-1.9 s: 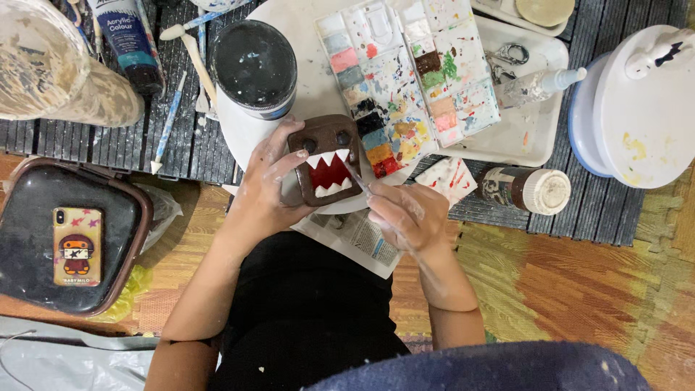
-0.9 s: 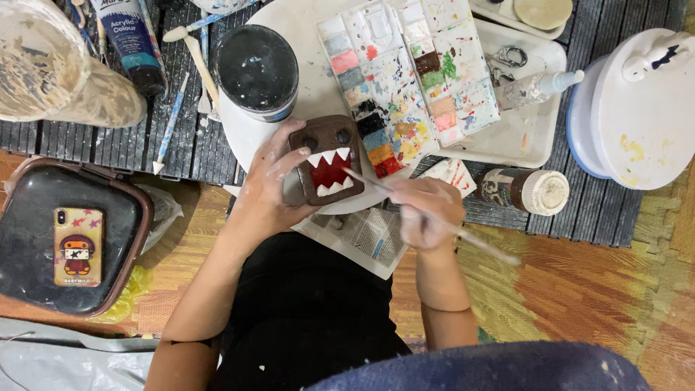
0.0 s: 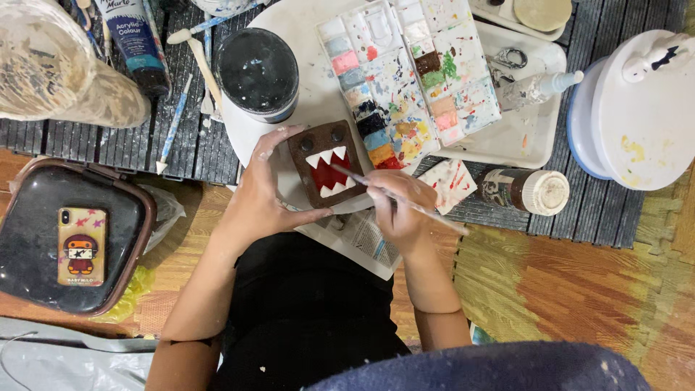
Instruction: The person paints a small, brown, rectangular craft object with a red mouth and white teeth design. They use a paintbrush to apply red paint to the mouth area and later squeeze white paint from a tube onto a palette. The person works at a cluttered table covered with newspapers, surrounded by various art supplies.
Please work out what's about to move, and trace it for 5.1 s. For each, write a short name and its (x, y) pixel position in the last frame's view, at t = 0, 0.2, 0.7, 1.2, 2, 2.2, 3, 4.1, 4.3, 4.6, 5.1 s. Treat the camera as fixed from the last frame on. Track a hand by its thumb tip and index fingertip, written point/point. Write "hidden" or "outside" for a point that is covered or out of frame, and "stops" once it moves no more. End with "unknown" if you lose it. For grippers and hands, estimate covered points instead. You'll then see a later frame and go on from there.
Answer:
brown toothy monster craft figure: (328, 164) (327, 161) (324, 165) (322, 165) (325, 173) (324, 173) (325, 173) (326, 175) (325, 175) (327, 176) (331, 184)
long clear-handled paintbrush: (397, 199) (424, 225) (435, 218) (393, 199) (400, 202) (405, 202) (395, 196) (391, 197) (391, 202) (402, 198) (430, 235)
left hand: (330, 211)/(288, 127) (327, 209)/(288, 125) (324, 213)/(281, 117) (324, 212)/(283, 118) (316, 219)/(296, 132) (314, 218)/(297, 131) (314, 218)/(297, 131) (312, 217)/(299, 133) (311, 218)/(299, 133) (316, 217)/(307, 148) (319, 222)/(316, 184)
right hand: (374, 188)/(380, 184) (397, 204)/(396, 199) (419, 213)/(424, 199) (365, 183)/(369, 179) (375, 189)/(375, 189) (376, 192)/(375, 193) (370, 184)/(370, 183) (357, 187)/(364, 185) (359, 185)/(364, 184) (371, 187)/(373, 187) (389, 217)/(391, 215)

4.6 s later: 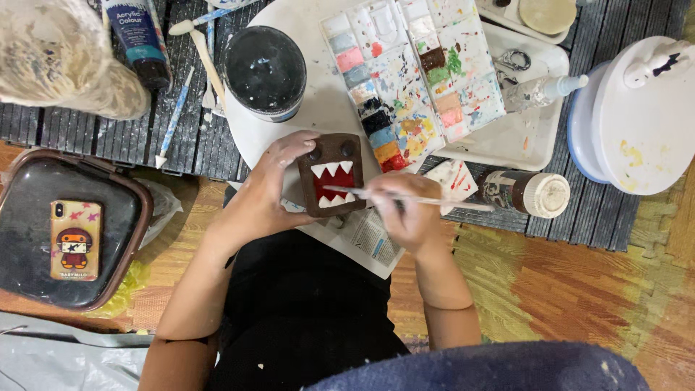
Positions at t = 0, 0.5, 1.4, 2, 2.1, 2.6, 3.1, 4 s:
brown toothy monster craft figure: (331, 174) (336, 182) (342, 184) (341, 180) (341, 180) (334, 177) (333, 174) (338, 177)
long clear-handled paintbrush: (407, 198) (436, 235) (406, 203) (409, 192) (418, 197) (429, 205) (403, 194) (415, 203)
left hand: (319, 216)/(312, 145) (322, 220)/(321, 182) (314, 220)/(328, 182) (320, 219)/(323, 167) (323, 220)/(323, 166) (322, 220)/(314, 151) (322, 221)/(314, 143) (323, 218)/(316, 157)
right hand: (376, 186)/(377, 186) (394, 216)/(396, 214) (365, 200)/(373, 197) (377, 190)/(375, 193) (377, 188)/(374, 191) (389, 187)/(379, 188) (369, 186)/(375, 186) (371, 193)/(378, 192)

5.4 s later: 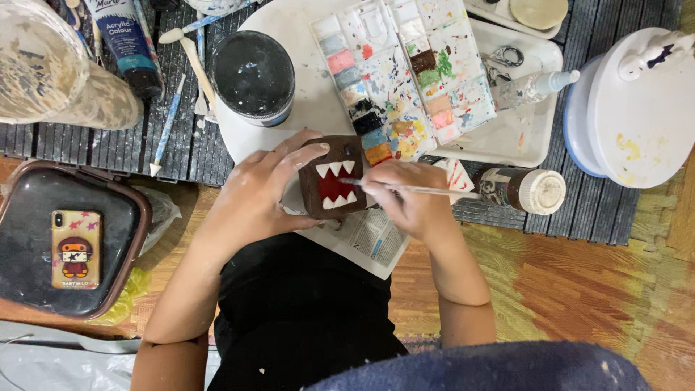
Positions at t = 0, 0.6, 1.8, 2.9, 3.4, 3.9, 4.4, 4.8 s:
brown toothy monster craft figure: (332, 176) (328, 175) (327, 176) (322, 160) (319, 157) (320, 160) (320, 165) (314, 159)
long clear-handled paintbrush: (408, 188) (392, 192) (386, 204) (454, 199) (447, 191) (427, 195) (385, 202) (369, 196)
left hand: (313, 225)/(322, 148) (316, 222)/(298, 129) (317, 221)/(299, 130) (321, 201)/(280, 111) (318, 197)/(279, 113) (318, 204)/(283, 115) (313, 210)/(286, 119) (308, 203)/(281, 114)
right hand: (369, 183)/(377, 179) (350, 187)/(358, 184) (347, 189)/(359, 189) (449, 194)/(461, 185) (456, 200)/(463, 190) (448, 202)/(443, 189) (379, 197)/(383, 192) (344, 188)/(353, 183)

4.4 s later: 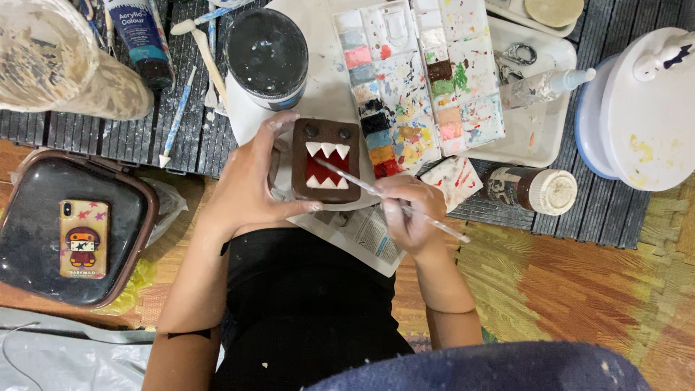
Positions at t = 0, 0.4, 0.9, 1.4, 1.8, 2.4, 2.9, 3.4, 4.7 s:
brown toothy monster craft figure: (327, 161) (321, 155) (323, 157) (332, 171) stops
long clear-handled paintbrush: (391, 200) (376, 193) (369, 195) (461, 221) (479, 198) (468, 194) (459, 189) (458, 181) (455, 141)
left hand: (319, 206)/(293, 114) (314, 198)/(288, 108) (316, 197)/(290, 112) (318, 217)/(306, 126) (319, 222)/(305, 126) (244, 167)/(277, 167) (294, 173)/(283, 138) (326, 220)/(299, 126) (243, 153)/(244, 149)
right hand: (385, 195)/(390, 189) (351, 184)/(360, 180) (350, 189)/(355, 184) (475, 220)/(461, 213) (503, 204)/(493, 196) (489, 197)/(481, 194) (479, 197)/(479, 192) (476, 190)/(472, 185) (489, 194)/(474, 173)

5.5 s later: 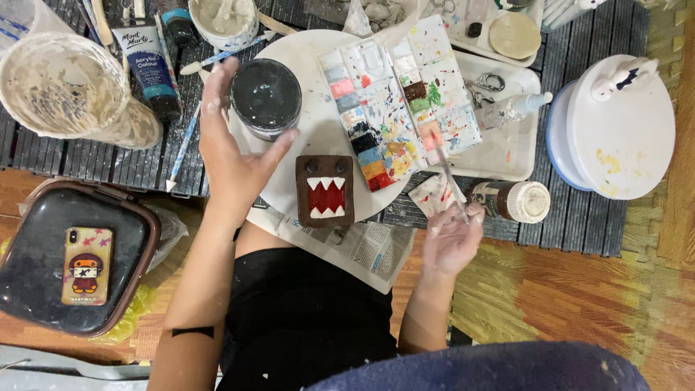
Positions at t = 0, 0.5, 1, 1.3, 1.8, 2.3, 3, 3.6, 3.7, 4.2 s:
brown toothy monster craft figure: (325, 191) (325, 191) (325, 191) (325, 191) (328, 193) (320, 189) (289, 180) (328, 227) (328, 229) (313, 185)
long clear-handled paintbrush: (450, 178) (479, 178) (497, 179) (488, 180) (472, 177) (462, 177) (441, 182) (449, 173) (452, 168) (432, 136)
paint jar with black lid: (266, 99) (283, 68) (279, 59) (279, 65) stops
left hand: (294, 130)/(214, 73) (304, 93)/(244, 58) (300, 100)/(244, 49) (308, 214)/(277, 127) (331, 225)/(308, 159) (325, 217)/(294, 179) (313, 214)/(247, 157) (343, 270)/(286, 191) (345, 272)/(287, 192) (336, 219)/(289, 163)
right hand: (480, 214)/(468, 214) (503, 222)/(493, 217) (514, 226)/(510, 217) (510, 225)/(506, 216) (500, 223)/(494, 216) (491, 220)/(485, 216) (465, 213)/(461, 206) (482, 208)/(476, 201) (485, 207)/(480, 199) (480, 159)/(473, 149)

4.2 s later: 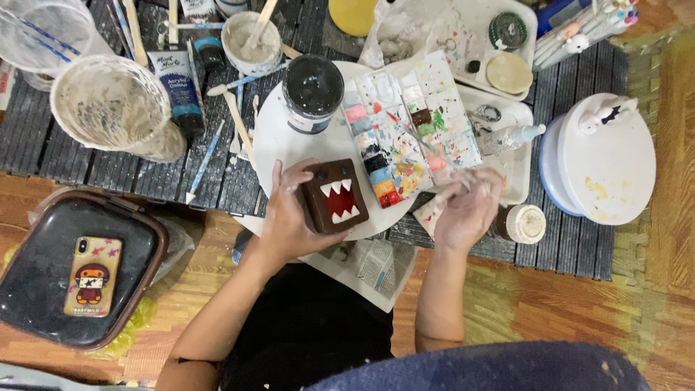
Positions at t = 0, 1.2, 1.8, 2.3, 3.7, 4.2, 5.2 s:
long clear-handled paintbrush: (440, 157) outside outside outside outside hidden hidden
blue-handled paintbrush: hidden hidden hidden hidden hidden (502, 305) (482, 270)
left hand: (349, 232)/(311, 177) (276, 195)/(269, 166) (275, 184)/(268, 164) (263, 143)/(261, 139) outside (462, 271)/(485, 254) (414, 262)/(423, 226)
right hand: (483, 179)/(476, 170) outside outside outside (415, 117)/(415, 98) (474, 282)/(489, 272) (476, 262)/(471, 258)

